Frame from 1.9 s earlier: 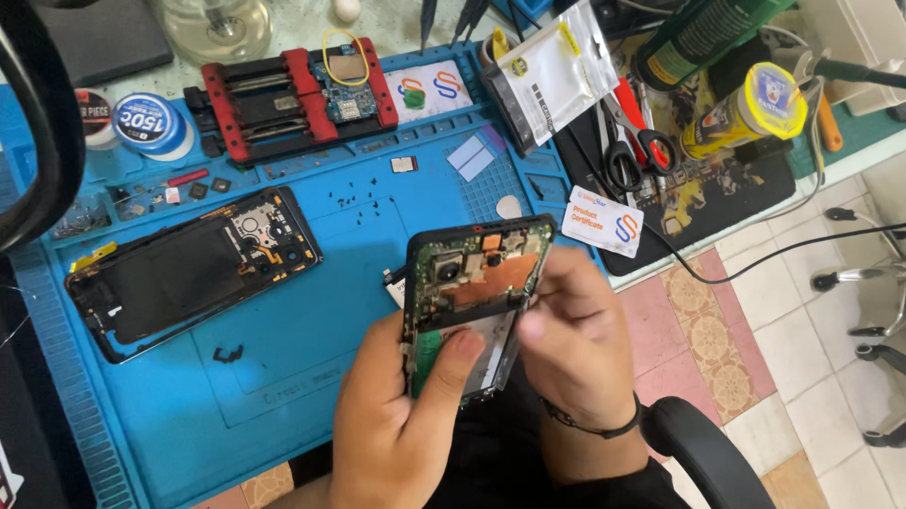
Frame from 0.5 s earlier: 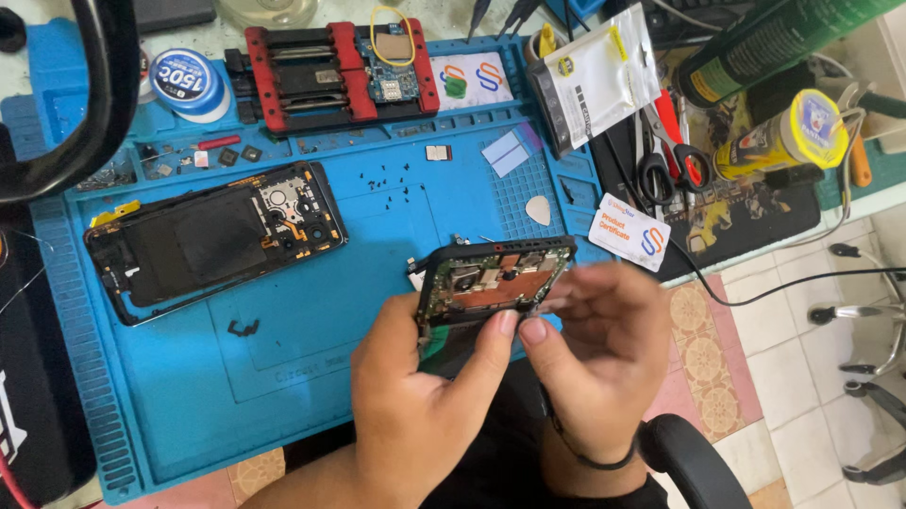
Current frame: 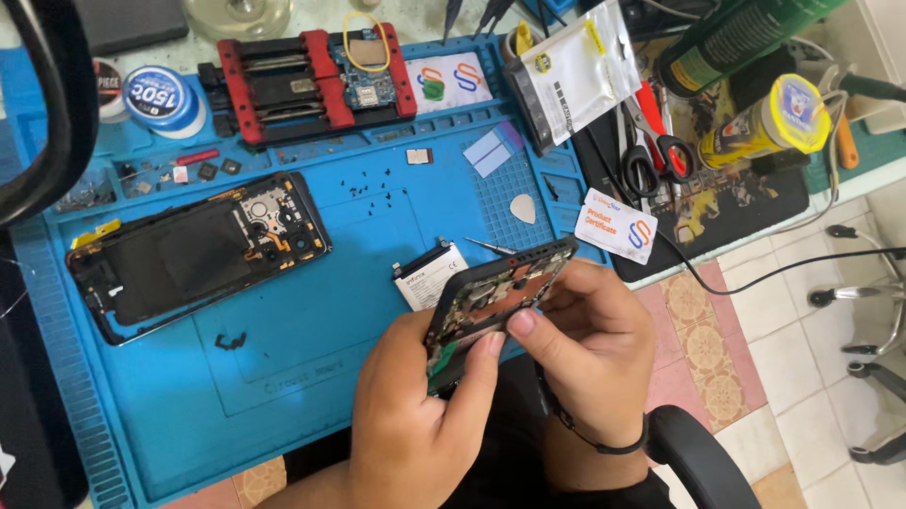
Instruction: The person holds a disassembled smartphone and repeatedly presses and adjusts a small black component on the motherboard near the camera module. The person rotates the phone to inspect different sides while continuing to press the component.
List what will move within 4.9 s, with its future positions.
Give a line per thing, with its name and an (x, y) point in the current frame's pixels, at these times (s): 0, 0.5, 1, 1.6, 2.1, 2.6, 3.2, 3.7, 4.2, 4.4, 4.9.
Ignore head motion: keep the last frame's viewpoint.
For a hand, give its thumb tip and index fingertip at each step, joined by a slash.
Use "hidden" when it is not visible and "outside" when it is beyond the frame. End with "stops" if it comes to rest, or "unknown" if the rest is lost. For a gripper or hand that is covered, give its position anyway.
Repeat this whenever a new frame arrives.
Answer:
opened smartphone with exposed motherboard: (490, 308) (487, 316) (506, 347) (514, 357) (510, 375) (511, 375) (507, 366) (497, 351) (501, 344) (498, 339) (495, 337)
left hand: (491, 341)/(458, 313) (485, 349)/(462, 327) (487, 366)/(465, 346) (457, 368)/(463, 331) (456, 377)/(460, 344) (459, 376)/(459, 344) (467, 373)/(460, 342) (492, 379)/(473, 352) (503, 374)/(480, 346) (500, 376)/(482, 341) (496, 373)/(480, 338)
right hand: (518, 318)/(537, 272) (516, 326)/(538, 287) (518, 361)/(533, 311) (532, 372)/(535, 316) (520, 381)/(537, 331) (527, 386)/(536, 332) (529, 385)/(534, 333) (527, 361)/(539, 329) (544, 347)/(552, 324) (542, 350)/(542, 318) (536, 350)/(543, 320)

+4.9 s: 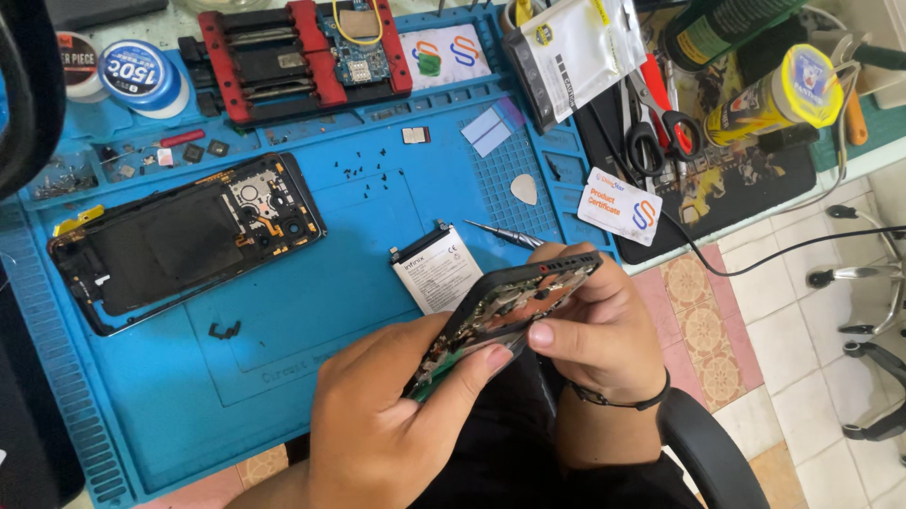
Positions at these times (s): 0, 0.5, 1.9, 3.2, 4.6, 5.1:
opened smartphone with exposed motherboard: (493, 320) (497, 340) (505, 310) (510, 327) (532, 338) (526, 347)
left hand: (495, 356)/(477, 321) (491, 370)/(470, 341) (506, 390)/(514, 323) (505, 407)/(510, 314) (555, 470)/(530, 302) (542, 471)/(523, 317)
right hand: (535, 333)/(542, 302) (533, 350)/(548, 320) (551, 302)/(538, 247) (528, 319)/(557, 294) (562, 306)/(582, 304) (555, 319)/(580, 311)

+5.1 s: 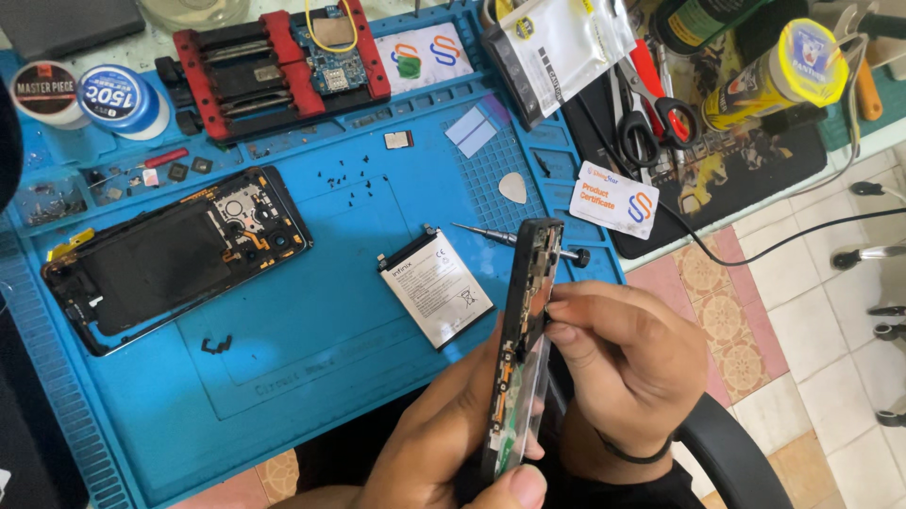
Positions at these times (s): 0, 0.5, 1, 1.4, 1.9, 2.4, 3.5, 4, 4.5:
opened smartphone with exposed motherboard: (520, 348) (504, 339) (477, 333) (467, 333) (460, 331) (462, 346) (380, 144) (390, 171) (395, 183)
left hand: (537, 474)/(516, 317) (523, 454)/(510, 316) (486, 450)/(483, 341) (474, 446)/(483, 327) (436, 438)/(481, 347) (409, 439)/(484, 366) (384, 185)/(386, 148) (395, 215)/(399, 175) (397, 228)/(399, 194)
right hand: (550, 318)/(574, 308) (531, 330)/(546, 310) (501, 374)/(523, 293) (475, 408)/(508, 290) (538, 311)/(546, 268) (531, 356)/(491, 312) (426, 133)/(395, 103) (437, 162)/(399, 123) (433, 179)/(400, 140)

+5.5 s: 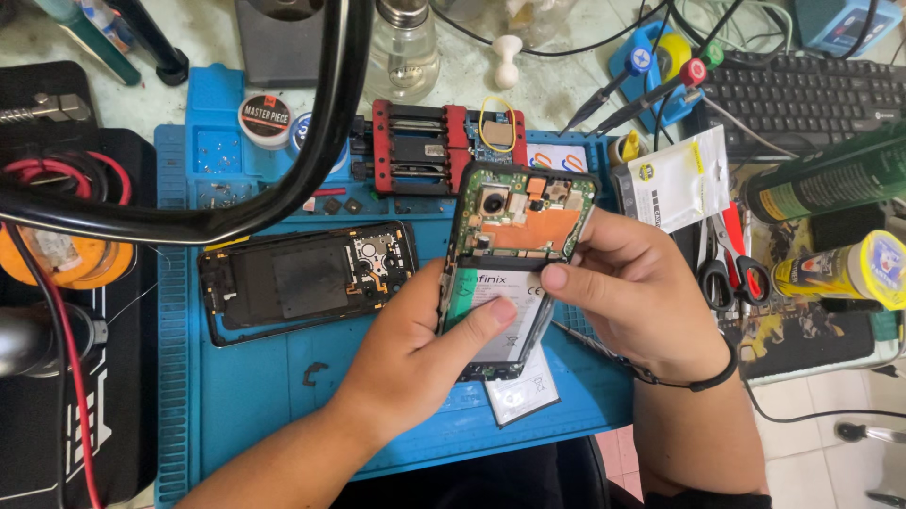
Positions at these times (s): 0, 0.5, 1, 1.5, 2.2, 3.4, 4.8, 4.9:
opened smartphone with exposed motherboard: (510, 269) (510, 271) (511, 274) (505, 271) (502, 276) (498, 258) (513, 291) (514, 288)
left hand: (502, 311)/(507, 279) (505, 314)/(507, 275) (502, 316)/(501, 278) (497, 310)/(503, 278) (494, 316)/(491, 282) (496, 323)/(500, 259) (528, 388)/(520, 245) (532, 387)/(519, 245)
right hand: (550, 280)/(526, 232) (550, 283)/(525, 237) (549, 281)/(534, 240) (548, 278)/(515, 234) (543, 276)/(526, 247) (533, 259)/(563, 254) (535, 269)/(553, 253) (535, 269)/(554, 252)

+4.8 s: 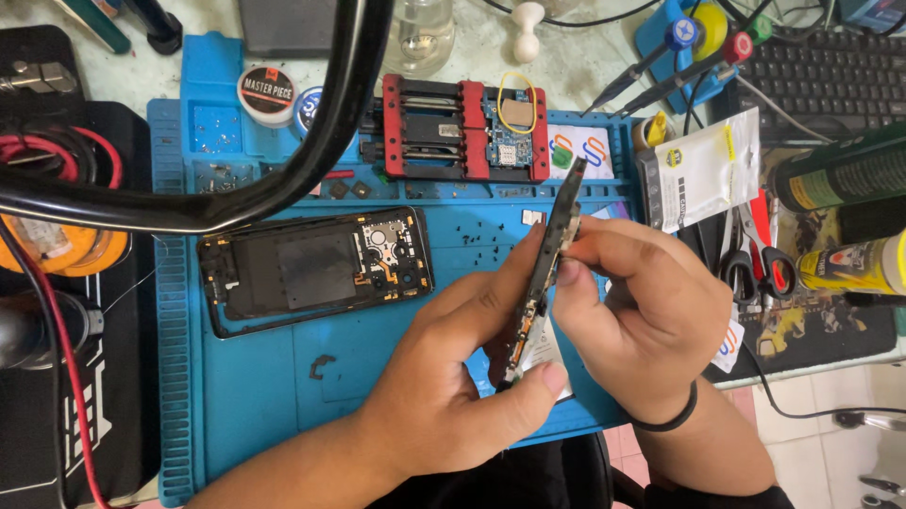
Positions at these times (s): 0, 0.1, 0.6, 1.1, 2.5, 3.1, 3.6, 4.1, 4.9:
opened smartphone with exposed motherboard: (538, 280) (539, 278) (537, 278) (538, 280) (530, 280) (522, 306) (512, 312) (513, 304) (504, 302)
left hand: (553, 383)/(548, 231) (558, 383)/(547, 232) (554, 384)/(548, 232) (556, 383)/(550, 234) (533, 373)/(537, 249) (514, 391)/(548, 317) (493, 390)/(542, 327) (504, 375)/(537, 304) (474, 369)/(512, 309)
right hand: (560, 257)/(581, 240) (560, 257)/(583, 239) (563, 259)/(584, 238) (565, 257)/(587, 244) (569, 254)/(585, 243) (575, 300)/(616, 271) (579, 301)/(611, 277) (578, 287)/(597, 271) (557, 309)/(575, 239)

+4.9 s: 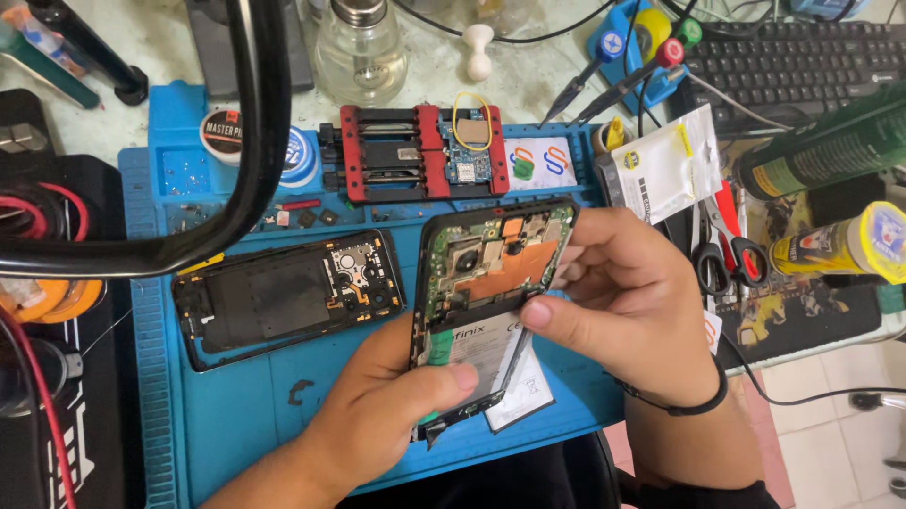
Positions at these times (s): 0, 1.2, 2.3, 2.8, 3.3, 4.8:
opened smartphone with exposed motherboard: (484, 311) (464, 324) (462, 324) (452, 311) (466, 307) (461, 302)
left hand: (460, 379)/(495, 317) (438, 380)/(464, 330) (438, 388)/(473, 344) (462, 338)/(450, 287) (488, 331)/(476, 291) (478, 324)/(452, 293)
right hand: (534, 314)/(545, 244) (514, 322)/(524, 265) (507, 323)/(491, 283) (497, 323)/(505, 290) (519, 337)/(516, 303) (515, 330)/(492, 274)

